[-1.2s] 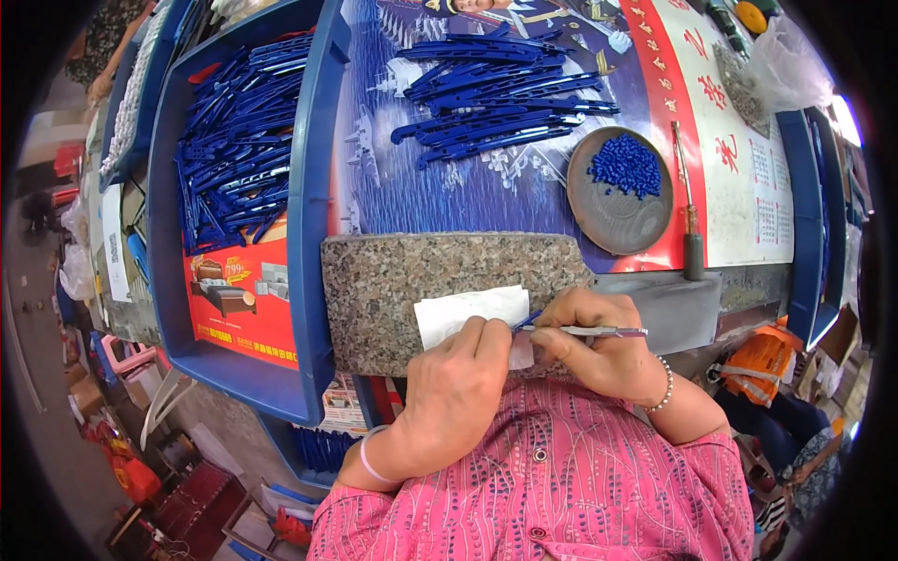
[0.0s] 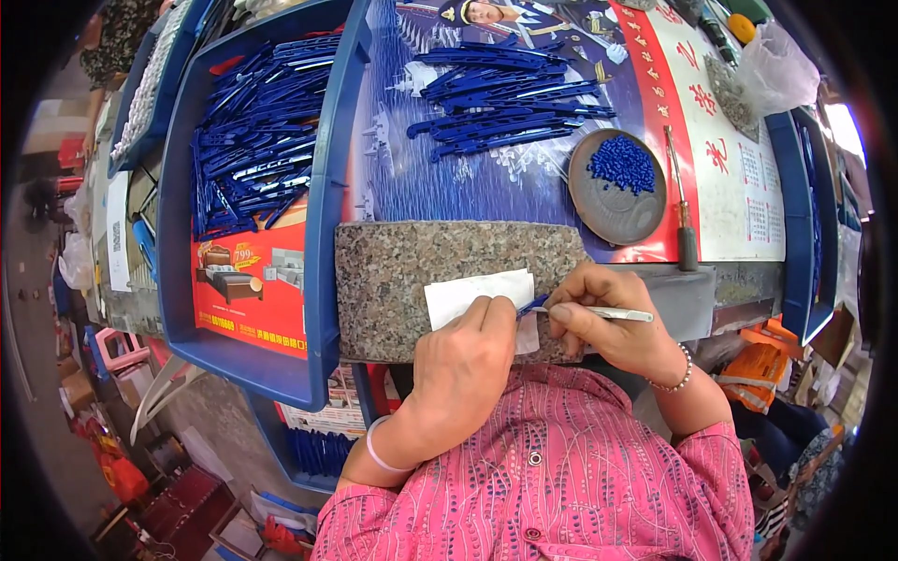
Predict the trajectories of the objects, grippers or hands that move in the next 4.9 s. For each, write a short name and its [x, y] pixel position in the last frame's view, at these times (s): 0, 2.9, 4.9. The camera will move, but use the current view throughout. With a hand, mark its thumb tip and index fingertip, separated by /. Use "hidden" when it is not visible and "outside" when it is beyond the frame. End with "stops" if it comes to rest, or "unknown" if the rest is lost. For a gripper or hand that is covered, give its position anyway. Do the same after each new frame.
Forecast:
slim silver metal blade tool: [600, 313] hidden [651, 324]

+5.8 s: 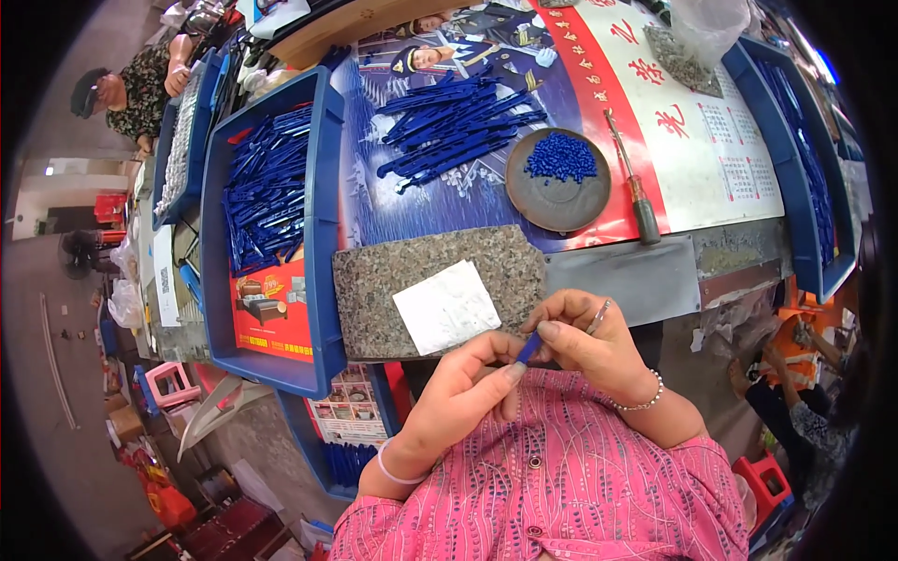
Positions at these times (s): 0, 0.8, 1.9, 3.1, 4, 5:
blue plastic stick with hooked end: [522, 358] [511, 386] [520, 369] [476, 374] [475, 348] [479, 345]
screwdriver with dark handle: [633, 178] [633, 178] [633, 178] [668, 181] [488, 362] [452, 415]
left hand: [520, 367]/[529, 356] [520, 351]/[541, 356] [526, 351]/[543, 345] [469, 358]/[507, 363] [475, 359]/[489, 361] [479, 360]/[493, 365]
right hand: [543, 326]/[532, 324] [543, 315]/[539, 325] [647, 266]/[653, 212] [670, 186]/[671, 157] [479, 360]/[487, 338] [445, 392]/[439, 369]

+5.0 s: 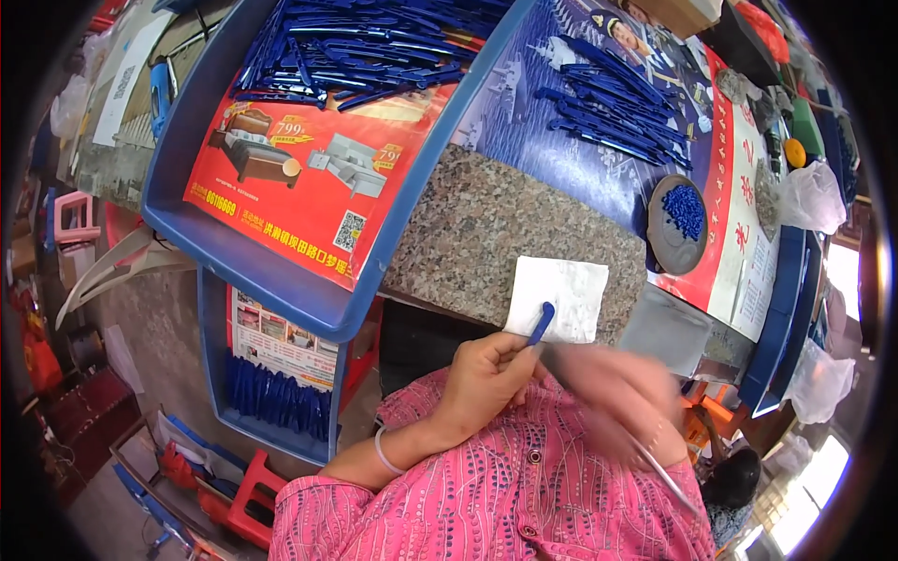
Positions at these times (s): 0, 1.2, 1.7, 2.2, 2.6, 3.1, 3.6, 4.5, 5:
blue plastic stick with hooked end: [536, 334] [563, 396] [558, 420] [557, 421] [565, 421] [591, 422] [605, 415] stops
screwdriver with dark handle: [627, 432] [636, 378] [637, 377] [639, 375] [648, 373] [669, 369] [681, 359] stops
left hand: [535, 351]/[540, 359] [560, 406]/[562, 389] [574, 400]/[575, 400] [570, 397]/[582, 404] [578, 394]/[589, 401] [611, 397]/[607, 397] [612, 384]/[612, 389] [618, 396]/[618, 388] [614, 398]/[612, 391]
right hand: [580, 398]/[578, 369] [589, 380]/[578, 368] [597, 380]/[582, 376] [600, 381]/[582, 378] [608, 379]/[594, 381] [630, 373]/[616, 376] [644, 365]/[632, 372] [639, 365]/[622, 366] [642, 363]/[621, 365]

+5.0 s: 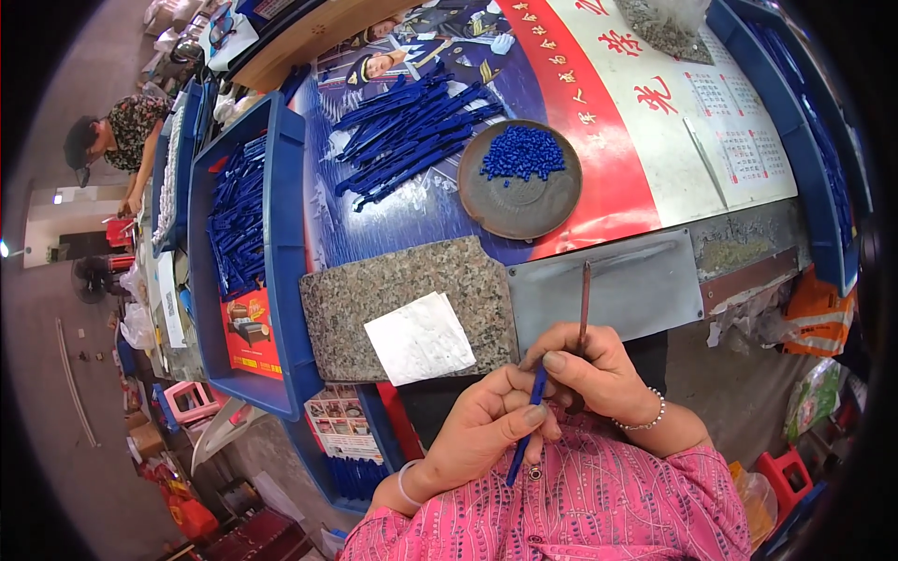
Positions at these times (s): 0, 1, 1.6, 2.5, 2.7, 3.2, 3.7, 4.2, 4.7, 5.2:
blue plastic stick with hooked end: [526, 428] [523, 415] [523, 397] [529, 393] [534, 390] [536, 376] [532, 379] [518, 411] [536, 383] [540, 382]
screwdriver with dark handle: [582, 335] [584, 333] [593, 329] [602, 331] [600, 330] [593, 325] stops
left hand: [537, 407]/[544, 397] [535, 397]/[549, 383] [529, 365]/[543, 371] [540, 392]/[531, 376] [541, 388]/[531, 375] [531, 389]/[531, 365] [526, 388]/[531, 382] [530, 389]/[537, 384] [536, 396]/[534, 381] [542, 396]/[540, 379]
right hand: [549, 357]/[533, 367] [554, 349]/[531, 354] [564, 344]/[536, 342] [567, 343]/[544, 349] [569, 340]/[543, 346] [561, 340]/[544, 349] [552, 345]/[539, 354] stops

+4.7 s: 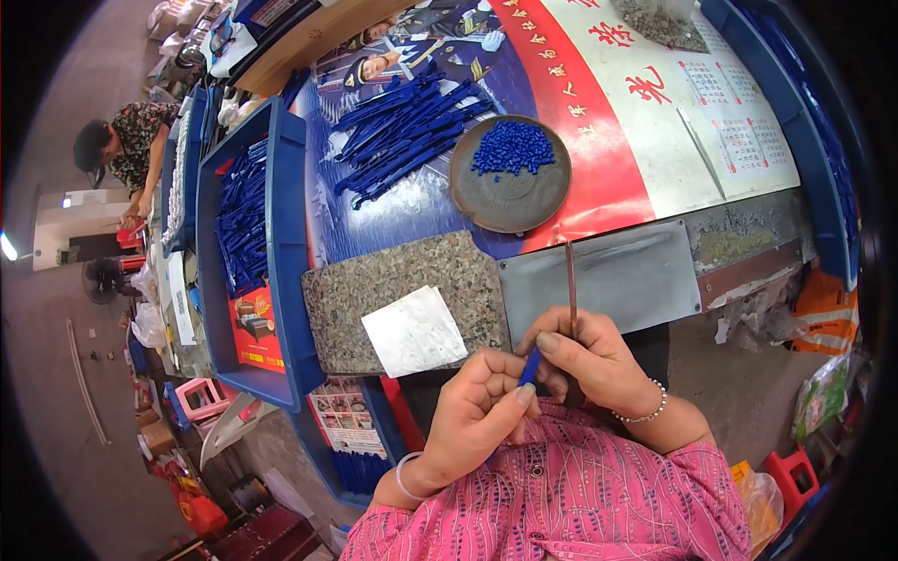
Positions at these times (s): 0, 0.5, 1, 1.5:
blue plastic stick with hooked end: [526, 376] [530, 375] [497, 401] [495, 394]
left hand: [526, 389]/[525, 374] [532, 389]/[531, 372] [511, 369]/[531, 373] [503, 365]/[524, 369]

